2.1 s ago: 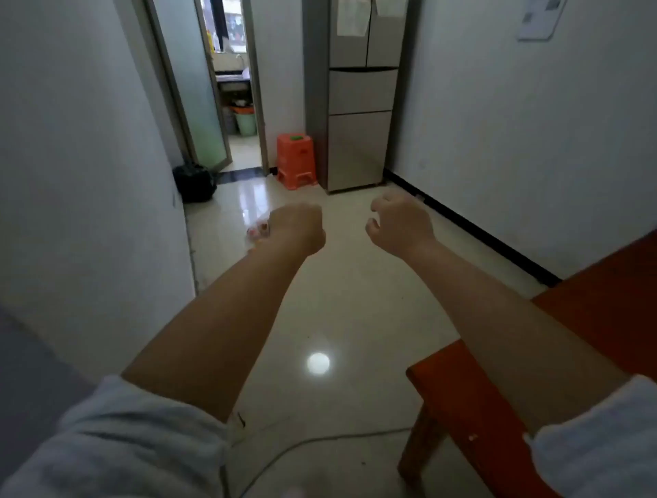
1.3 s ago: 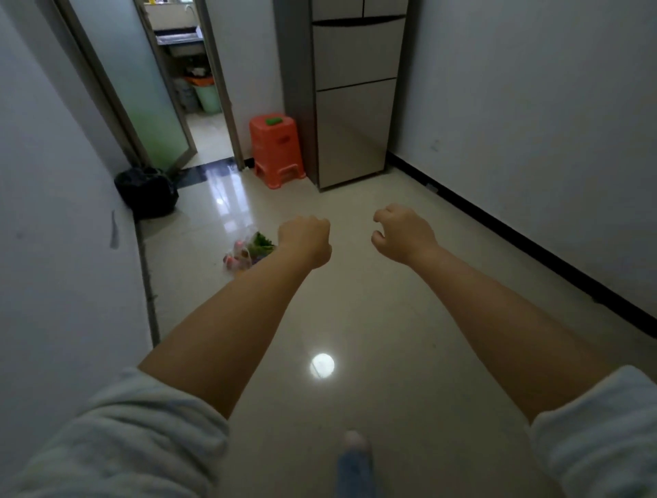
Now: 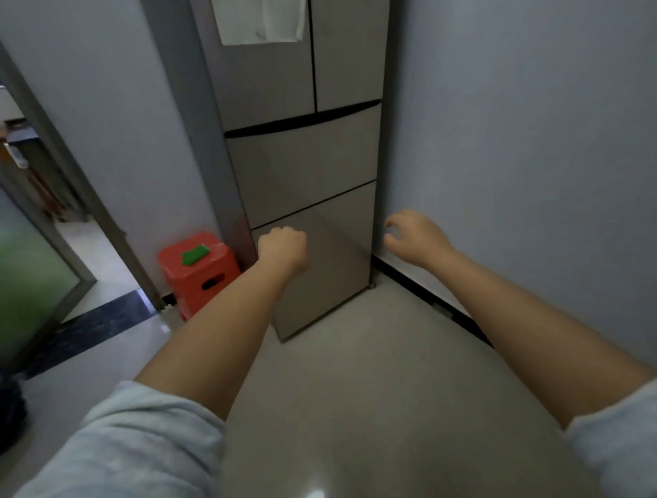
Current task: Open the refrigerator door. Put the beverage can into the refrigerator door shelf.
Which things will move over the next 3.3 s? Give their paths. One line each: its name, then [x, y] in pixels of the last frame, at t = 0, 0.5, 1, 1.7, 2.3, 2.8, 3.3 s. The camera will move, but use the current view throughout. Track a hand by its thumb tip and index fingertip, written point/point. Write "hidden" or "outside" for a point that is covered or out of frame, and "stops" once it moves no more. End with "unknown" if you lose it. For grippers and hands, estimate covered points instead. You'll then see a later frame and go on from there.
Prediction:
left upper refrigerator door with paper sheet: [262, 64] [262, 64] [262, 64] [277, 57] [281, 42] [314, 38] [311, 2]
right upper refrigerator door: [349, 53] [349, 53] [349, 53] [354, 47] [375, 35] [430, 36] [451, 20]
left hand: [297, 248]/[293, 240] [311, 164]/[303, 161] [307, 113]/[309, 126] [304, 107]/[299, 113] [304, 107]/[298, 114] [310, 124]/[295, 134] [358, 159]/[342, 156]
right hand: [388, 233]/[388, 224] [364, 149]/[364, 148] [336, 107]/[337, 109] [328, 98]/[323, 107] [357, 101]/[354, 102] [410, 105]/[402, 110] [393, 144]/[383, 146]

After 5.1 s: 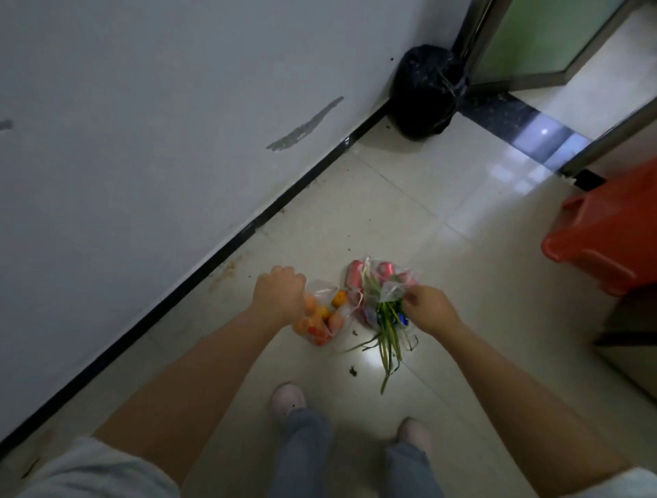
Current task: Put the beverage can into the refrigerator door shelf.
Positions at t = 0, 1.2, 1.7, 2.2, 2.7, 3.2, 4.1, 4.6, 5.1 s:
blue Pepsi can: hidden [365, 314] [365, 314] [365, 314] [365, 314] [366, 311] [382, 317] [385, 320] [387, 326]
red Coca-Cola can: hidden hidden hidden [369, 291] [369, 291] [369, 291] [369, 291] [372, 288] [372, 312]
bunch of green onions and herbs: [388, 327] [388, 327] [381, 310] [399, 302] [410, 301] stops
left hand: [299, 287]/[294, 281] [363, 307]/[376, 296] [354, 301]/[363, 288] [350, 297]/[358, 284] [352, 301]/[357, 292] [348, 303]/[352, 297] [362, 308]/[365, 308] [376, 295]/[369, 292] [371, 328]/[365, 308]
right hand: [406, 302]/[405, 309] [400, 289]/[395, 281] [381, 307]/[379, 308] [399, 329]/[394, 321] [390, 300]/[390, 301] [366, 320]/[368, 304] [375, 324]/[388, 309] [381, 331]/[392, 312] [386, 336]/[396, 317]

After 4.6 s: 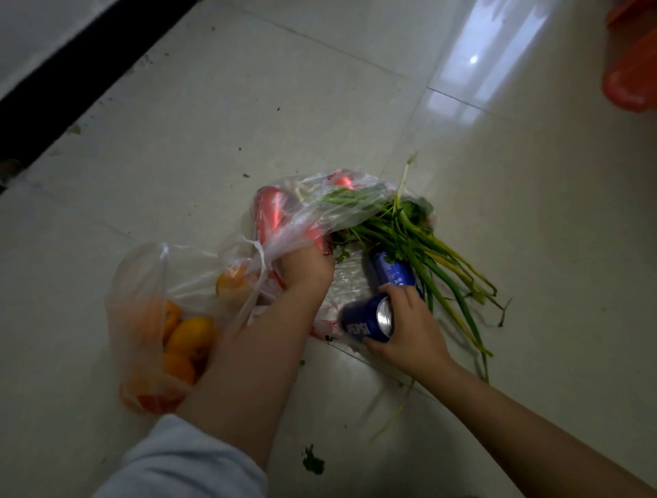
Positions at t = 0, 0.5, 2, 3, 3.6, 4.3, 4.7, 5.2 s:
blue Pepsi can: [368, 318] [379, 329] hidden hidden hidden hidden hidden hidden
red Coca-Cola can: [316, 240] [331, 296] hidden hidden hidden hidden hidden hidden
left hand: [329, 252]/[311, 250] [335, 336]/[311, 290] unknown
right hand: [361, 339]/[376, 281] [380, 348]/[391, 290] unknown

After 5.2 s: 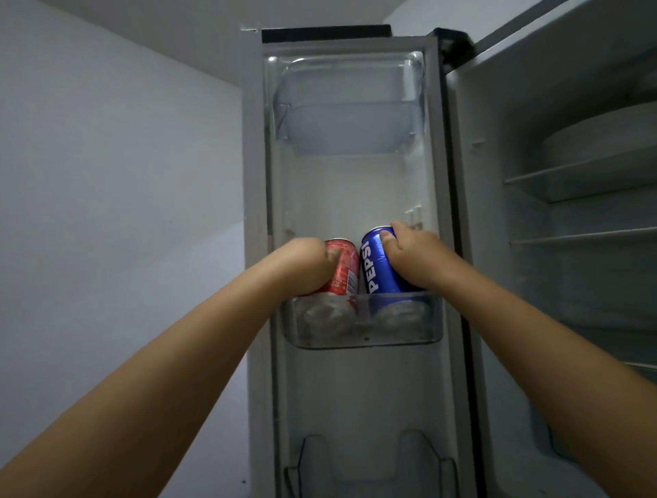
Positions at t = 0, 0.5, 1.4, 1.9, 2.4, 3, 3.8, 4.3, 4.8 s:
blue Pepsi can: [388, 275] [377, 288] stops
left hand: [334, 246]/[320, 260] [249, 246]/[260, 240] outside outside outside outside outside outside outside
right hand: [384, 226]/[391, 233] [337, 245]/[339, 241] outside outside outside outside outside outside outside

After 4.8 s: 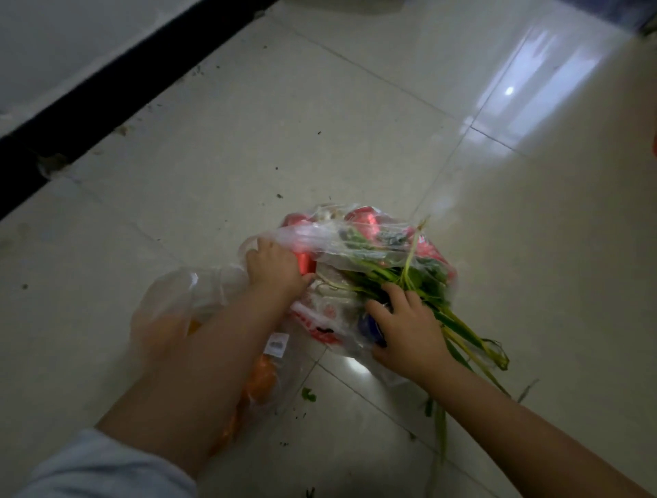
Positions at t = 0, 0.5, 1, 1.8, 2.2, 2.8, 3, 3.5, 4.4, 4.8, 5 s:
blue Pepsi can: [376, 327] [385, 333] [398, 342] [402, 351] hidden hidden hidden hidden hidden hidden hidden
red Coca-Cola can: [299, 244] [307, 291] [293, 309] [340, 325] hidden hidden hidden hidden hidden hidden hidden
clear plastic bag of cans and greens: [354, 262] [368, 281] stops
left hand: [315, 271]/[283, 244] [314, 321]/[293, 289] [338, 310]/[341, 291] [337, 373]/[336, 304] unknown
right hand: [380, 378]/[380, 333] [381, 348]/[378, 301] [390, 362]/[393, 310] [415, 395]/[410, 323] unknown

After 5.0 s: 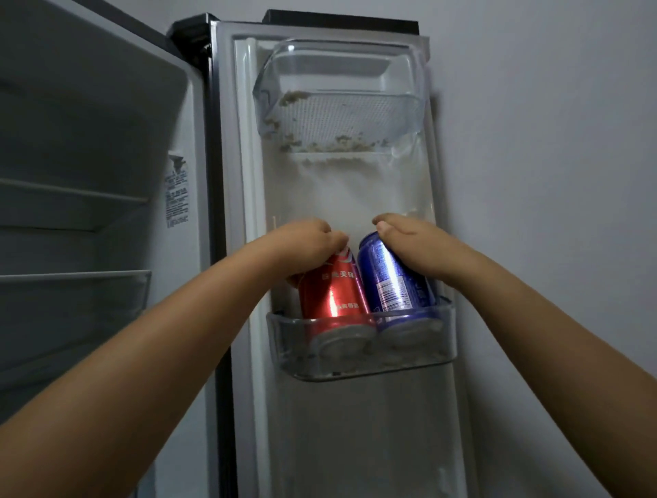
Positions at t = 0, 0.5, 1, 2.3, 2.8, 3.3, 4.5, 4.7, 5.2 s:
left hand: [349, 237]/[338, 249] [286, 277]/[293, 258] unknown
right hand: [377, 223]/[372, 230] [376, 258]/[365, 261] unknown

